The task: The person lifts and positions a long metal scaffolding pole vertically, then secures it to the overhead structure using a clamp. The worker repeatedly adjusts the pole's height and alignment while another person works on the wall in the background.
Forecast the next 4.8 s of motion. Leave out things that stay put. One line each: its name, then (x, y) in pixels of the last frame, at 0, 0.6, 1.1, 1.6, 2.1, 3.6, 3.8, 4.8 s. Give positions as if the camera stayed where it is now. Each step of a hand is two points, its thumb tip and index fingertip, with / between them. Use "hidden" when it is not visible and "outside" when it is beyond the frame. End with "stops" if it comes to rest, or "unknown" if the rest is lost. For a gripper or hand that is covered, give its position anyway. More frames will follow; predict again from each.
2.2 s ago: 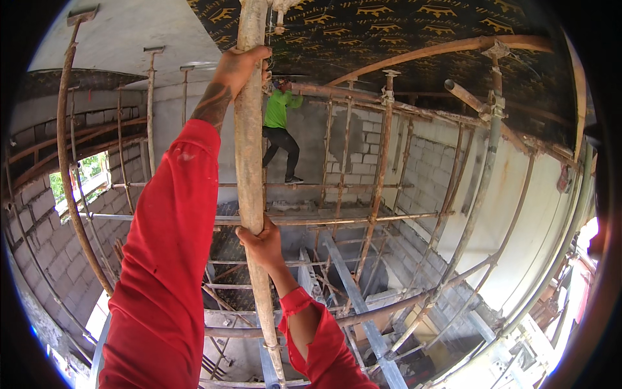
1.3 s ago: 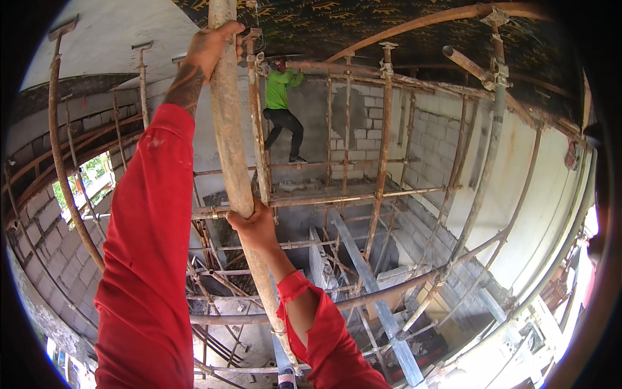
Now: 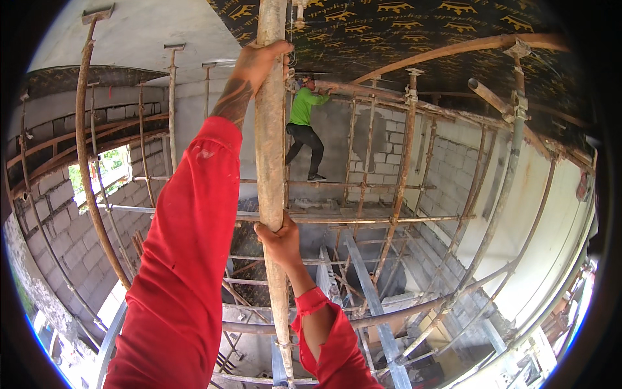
left hand: (292, 45)/(290, 48) (291, 44)/(292, 50) (294, 42)/(293, 46) (294, 41)/(293, 45) (293, 41)/(293, 44) (295, 43)/(291, 50) (294, 41)/(293, 44) (268, 61)/(262, 62)

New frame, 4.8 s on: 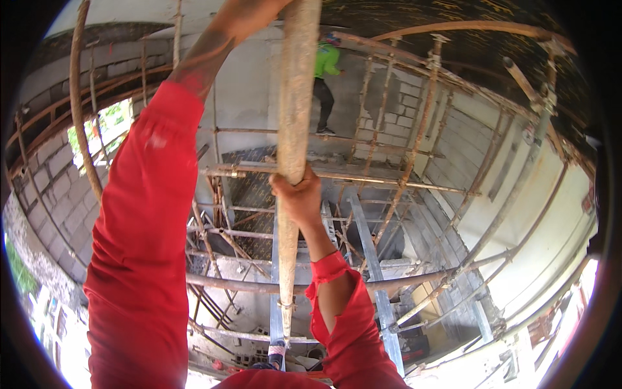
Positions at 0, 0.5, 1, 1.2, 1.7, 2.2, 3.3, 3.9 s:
left hand: outside outside outside outside (94, 218)/(85, 210) (99, 145)/(95, 144) stops
right hand: (274, 175)/(280, 167) (305, 167)/(308, 167) unknown

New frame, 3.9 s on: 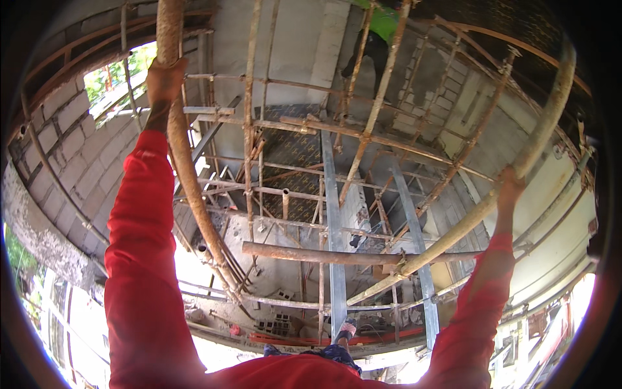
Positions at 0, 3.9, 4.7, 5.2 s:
dark metal crowbar: hidden (413, 113) (380, 132) (474, 221)
left hand: (184, 60)/(173, 64) (297, 105)/(291, 110) (358, 137)/(351, 132) (384, 151)/(375, 136)
right hand: (507, 166)/(508, 165) (402, 127)/(398, 131) (376, 171)/(363, 174) (461, 279)/(447, 274)

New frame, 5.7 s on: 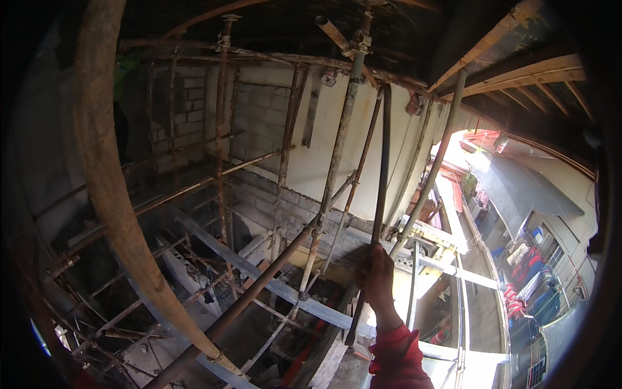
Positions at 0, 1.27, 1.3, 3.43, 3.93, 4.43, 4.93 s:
dark metal crowbar: (377, 222) (360, 83) (360, 75) hidden hidden (396, 101) (382, 83)
right hand: (382, 245)/(367, 262) (354, 50)/(350, 61) (352, 50)/(348, 61) unknown

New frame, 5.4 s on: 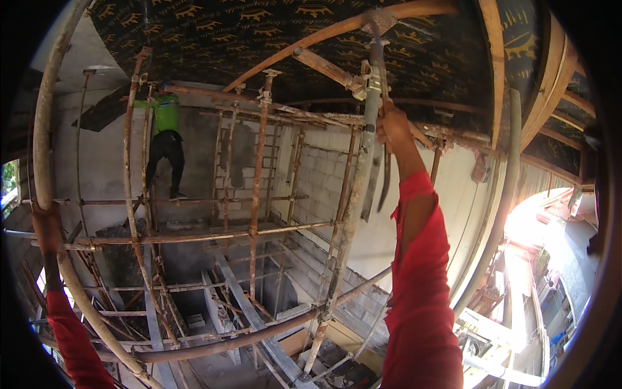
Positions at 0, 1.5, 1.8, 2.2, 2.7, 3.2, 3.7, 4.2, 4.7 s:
dark metal crowbar: (386, 115) (395, 181) (414, 158) (437, 128) (383, 95) (379, 96) (377, 112) (383, 118) (394, 107)
right hand: (392, 100)/(386, 115) (408, 105)/(402, 119) unknown

